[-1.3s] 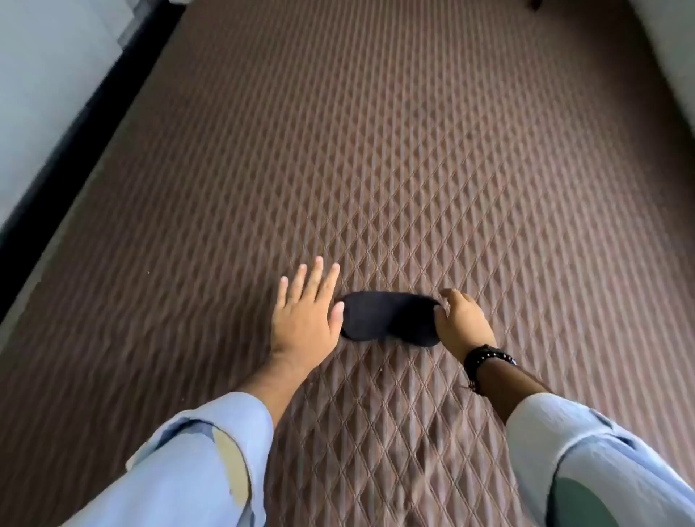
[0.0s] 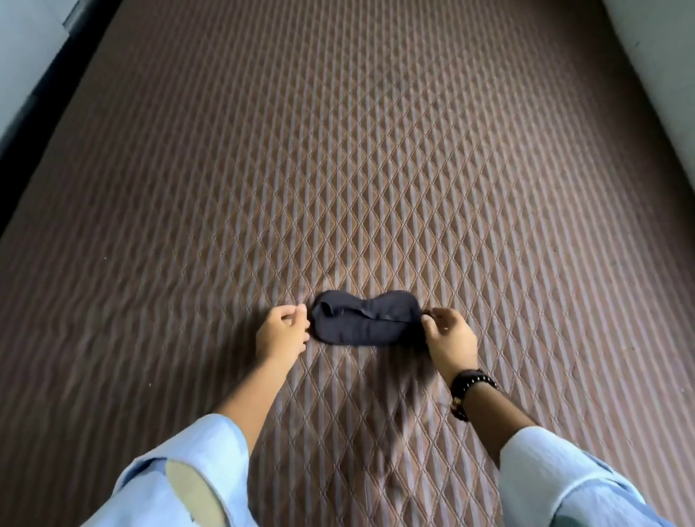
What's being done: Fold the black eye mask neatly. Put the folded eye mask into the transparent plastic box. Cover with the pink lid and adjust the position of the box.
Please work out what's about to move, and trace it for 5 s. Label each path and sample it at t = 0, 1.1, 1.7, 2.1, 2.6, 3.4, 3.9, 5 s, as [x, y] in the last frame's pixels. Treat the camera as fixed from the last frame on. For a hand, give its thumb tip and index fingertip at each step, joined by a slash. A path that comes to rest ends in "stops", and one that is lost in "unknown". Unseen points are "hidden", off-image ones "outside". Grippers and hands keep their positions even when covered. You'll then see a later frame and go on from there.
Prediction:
black eye mask: [366, 319] [399, 321] outside hidden hidden hidden hidden hidden
left hand: [300, 310]/[297, 311] [377, 319]/[373, 304] outside unknown
right hand: [426, 318]/[430, 313] [421, 325]/[420, 328] outside unknown

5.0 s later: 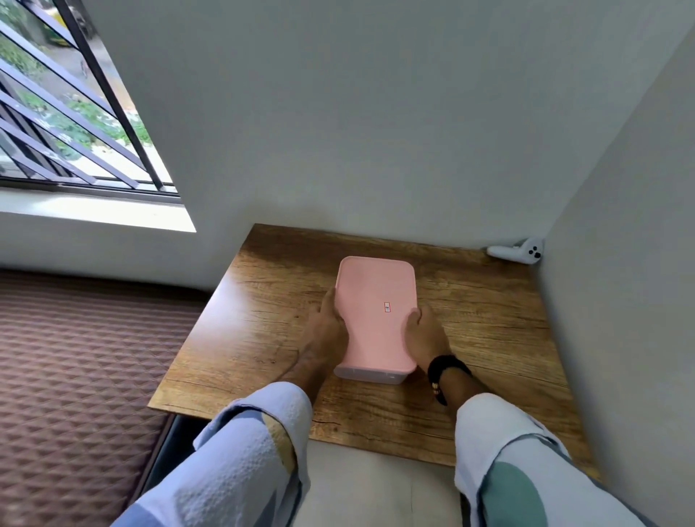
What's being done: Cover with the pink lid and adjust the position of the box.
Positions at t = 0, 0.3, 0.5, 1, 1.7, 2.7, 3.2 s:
left hand: [339, 305]/[334, 286] [342, 303]/[339, 281] [339, 305]/[335, 282] [339, 275]/[338, 270] [340, 274]/[342, 252] [336, 275]/[335, 285] [336, 296]/[337, 299]
right hand: [415, 307]/[408, 313] [413, 279]/[413, 288] [413, 267]/[414, 277] [415, 269]/[408, 277] [415, 268]/[406, 278] [411, 274]/[409, 288] [414, 308]/[413, 320]

